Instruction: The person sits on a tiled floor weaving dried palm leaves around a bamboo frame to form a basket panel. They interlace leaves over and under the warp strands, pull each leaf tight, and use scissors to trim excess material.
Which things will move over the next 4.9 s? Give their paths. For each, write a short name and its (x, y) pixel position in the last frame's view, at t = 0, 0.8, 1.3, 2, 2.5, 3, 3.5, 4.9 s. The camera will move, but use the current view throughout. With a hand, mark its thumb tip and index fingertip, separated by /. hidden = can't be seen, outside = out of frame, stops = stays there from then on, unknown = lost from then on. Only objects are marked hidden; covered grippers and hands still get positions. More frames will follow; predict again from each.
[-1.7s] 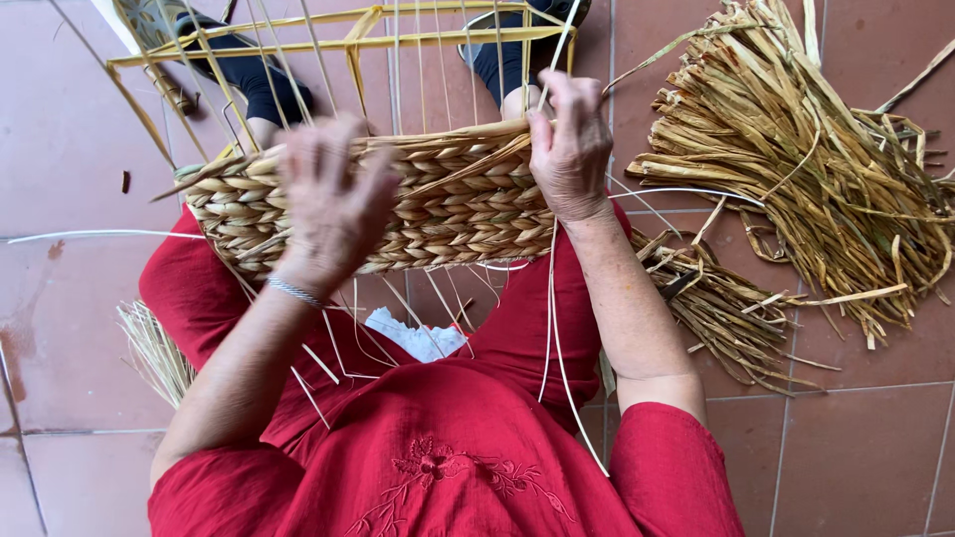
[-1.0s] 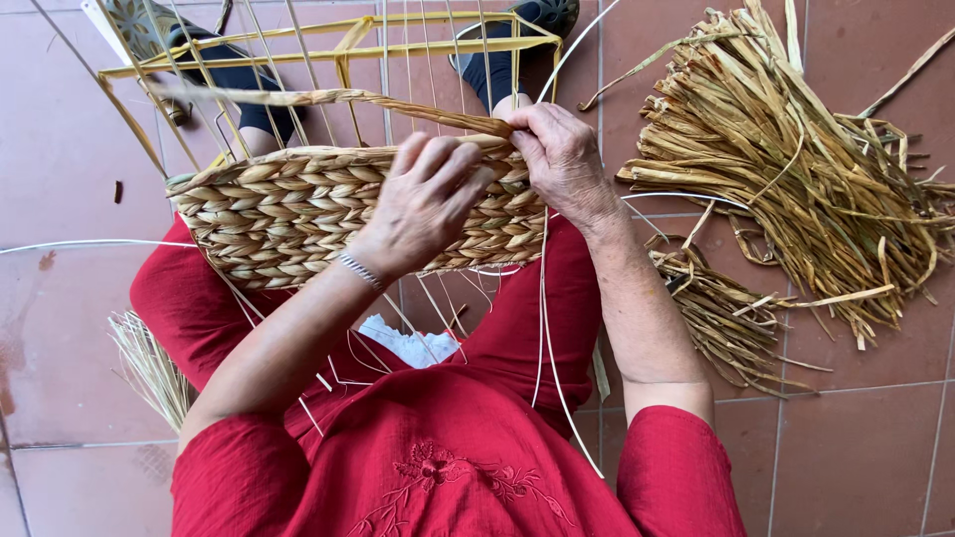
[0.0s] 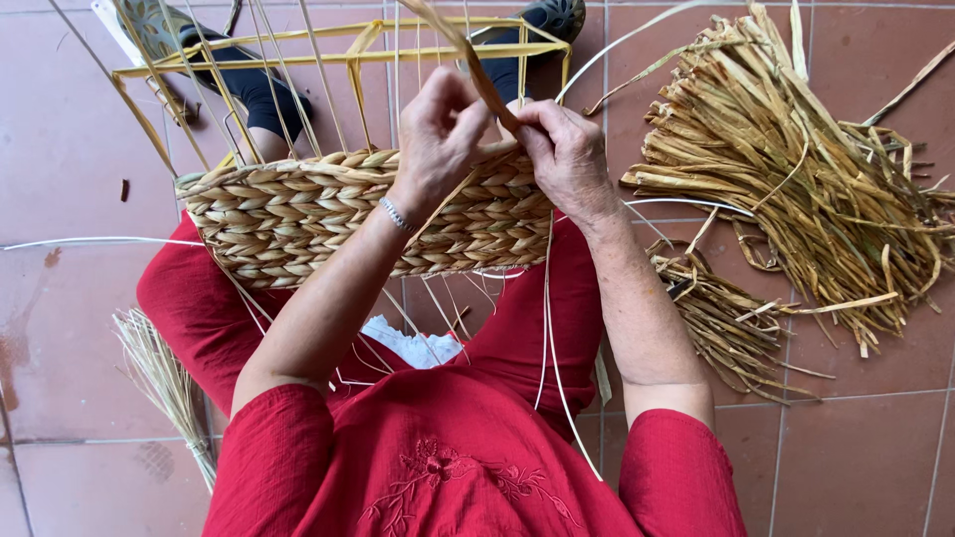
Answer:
left hand: (485, 99)/(475, 100) (426, 183)/(429, 168) (353, 186)/(328, 182) (504, 234)/(475, 160) (401, 154)/(417, 138) (473, 125)/(463, 98) (449, 164)/(460, 164) (364, 155)/(372, 149)
right hand: (519, 121)/(518, 111) (504, 131)/(518, 133) (505, 129)/(512, 117) (520, 106)/(544, 93) (493, 156)/(483, 132) (501, 127)/(501, 119) (488, 125)/(490, 109) (473, 149)/(465, 127)

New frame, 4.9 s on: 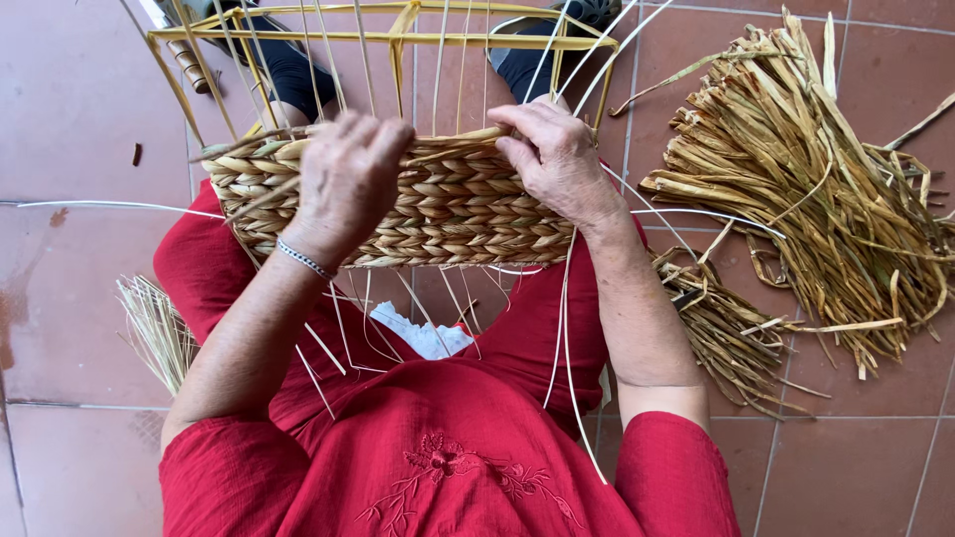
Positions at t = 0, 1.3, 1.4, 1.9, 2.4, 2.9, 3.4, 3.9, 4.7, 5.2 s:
woven basket panel on frame: (394, 185) (394, 189) (398, 192) (384, 217) (373, 209) (405, 191) (402, 180) stops
long dried palm leaf: hidden hidden hidden hidden (724, 238) (783, 211) (503, 219) (404, 195) (386, 248) (388, 250)
left hand: (391, 141)/(399, 135) (398, 152)/(402, 141) (387, 163)/(394, 154) (316, 177)/(317, 185) (289, 182)/(291, 191) (372, 160)/(369, 134) (443, 200)/(449, 173) (412, 207)/(435, 182) (343, 259)/(344, 221) (364, 261)/(371, 277)
right hand: (503, 143)/(497, 121) (481, 123)/(491, 131) (488, 119)/(496, 134) (733, 192)/(729, 192) (679, 224)/(674, 216) (784, 205)/(800, 192) (504, 242)/(524, 199) (436, 241)/(441, 221) (436, 260)/(420, 240) (434, 241)/(428, 226)

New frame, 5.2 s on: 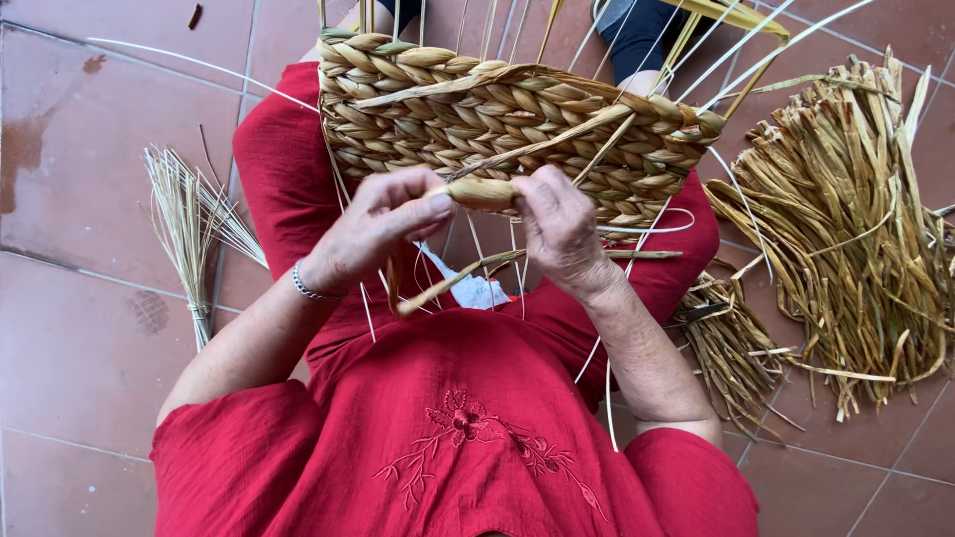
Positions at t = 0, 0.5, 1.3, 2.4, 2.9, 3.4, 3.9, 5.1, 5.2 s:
long dried palm leaf: (470, 194) (463, 198) (502, 233) (516, 202) (579, 182) (597, 127) (491, 114) (447, 178) (477, 170)
left hand: (447, 200)/(445, 217) (436, 211)/(452, 175) (504, 254)/(507, 189) (492, 209)/(503, 200) (507, 246)/(497, 264) (275, 228)/(269, 221) (492, 155)/(494, 85) (565, 151)/(527, 162) (538, 174)/(505, 183)
right hand: (516, 197)/(518, 180) (525, 214)/(519, 219) (520, 215)/(520, 202) (617, 161)/(603, 135) (825, 12)/(790, 26) unknown

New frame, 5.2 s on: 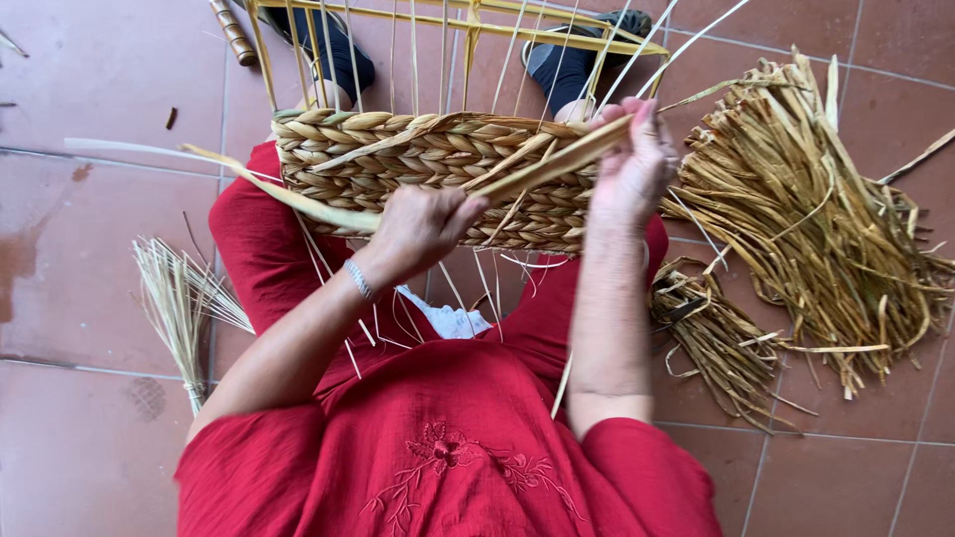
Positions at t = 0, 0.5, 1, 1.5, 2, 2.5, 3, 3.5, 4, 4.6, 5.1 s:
long dried palm leaf: (433, 209) (504, 192) (427, 166) (378, 160) (385, 147) (387, 146) (378, 148) (371, 157) (363, 191) (348, 192) (345, 136)
left hand: (487, 203)/(460, 217) (254, 235)/(255, 243) (421, 187)/(420, 138) (503, 143)/(494, 132) (536, 154)/(529, 140) (512, 210)/(489, 180) (482, 119)/(492, 98) (511, 108)/(512, 86) (493, 151)/(503, 136) (442, 141)/(445, 126) (421, 150)/(433, 127)
right hand: (633, 109)/(613, 111) (862, 122)/(841, 113) (552, 157)/(560, 144) (548, 134)/(557, 117) (557, 157)/(562, 152) (543, 117)/(542, 98) (523, 142)/(524, 127) (533, 130)/(532, 118) (516, 123)/(516, 118) (510, 121)/(525, 99) (509, 139)/(501, 118)

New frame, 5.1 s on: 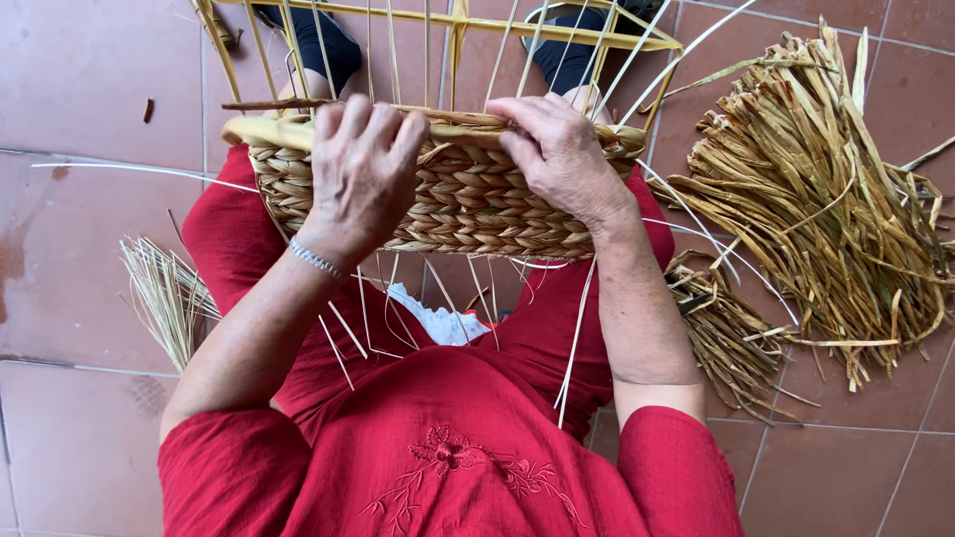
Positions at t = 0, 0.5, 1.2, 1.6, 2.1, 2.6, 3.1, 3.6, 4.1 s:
long dried palm leaf: (321, 134) (362, 40) (344, 54) (326, 123) (316, 143) (327, 141) (319, 141) (316, 156) (314, 170)
left hand: (407, 146)/(418, 122) (470, 107)/(473, 89) (416, 92)/(439, 104) (428, 136)/(410, 79) (396, 140)/(387, 138) (428, 169)/(422, 152) (449, 147)/(463, 121) (459, 104)/(458, 69) (446, 81)/(459, 51)
right hand: (504, 131)/(494, 109) (507, 121)/(508, 109) (503, 111)/(507, 101) (493, 119)/(491, 118) (493, 100)/(502, 103) (477, 115)/(470, 98) (471, 98)/(479, 86) (474, 84)/(471, 70) (471, 109)/(465, 96)

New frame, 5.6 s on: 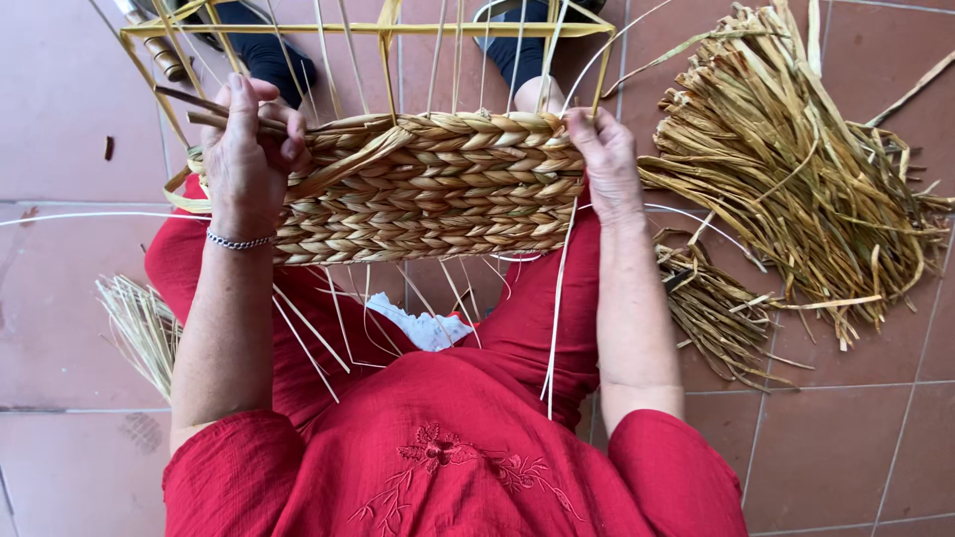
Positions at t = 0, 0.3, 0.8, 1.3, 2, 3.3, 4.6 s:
woven basket panel on frame: (403, 172) (406, 170) (351, 183) (356, 176) (392, 176) (397, 172) (408, 174)
long dried palm leaf: (298, 186) (303, 179) (205, 191) (256, 168) (294, 190) (302, 180) (310, 179)
dark metal scissors: (675, 280) (675, 280) (675, 280) (680, 316) (852, 320) (633, 186) (611, 164)
left hand: (234, 82)/(267, 95) (218, 76)/(239, 81) (142, 180)/(144, 180) (230, 191)/(232, 187) (512, 152)/(536, 125) (520, 126)/(528, 121) (493, 156)/(494, 148)
right hand: (578, 112)/(567, 119) (591, 115)/(580, 116) (644, 318)/(644, 319) (618, 298)/(644, 301) (705, 312)/(748, 267) (564, 198)/(587, 149) (553, 189)/(551, 145)

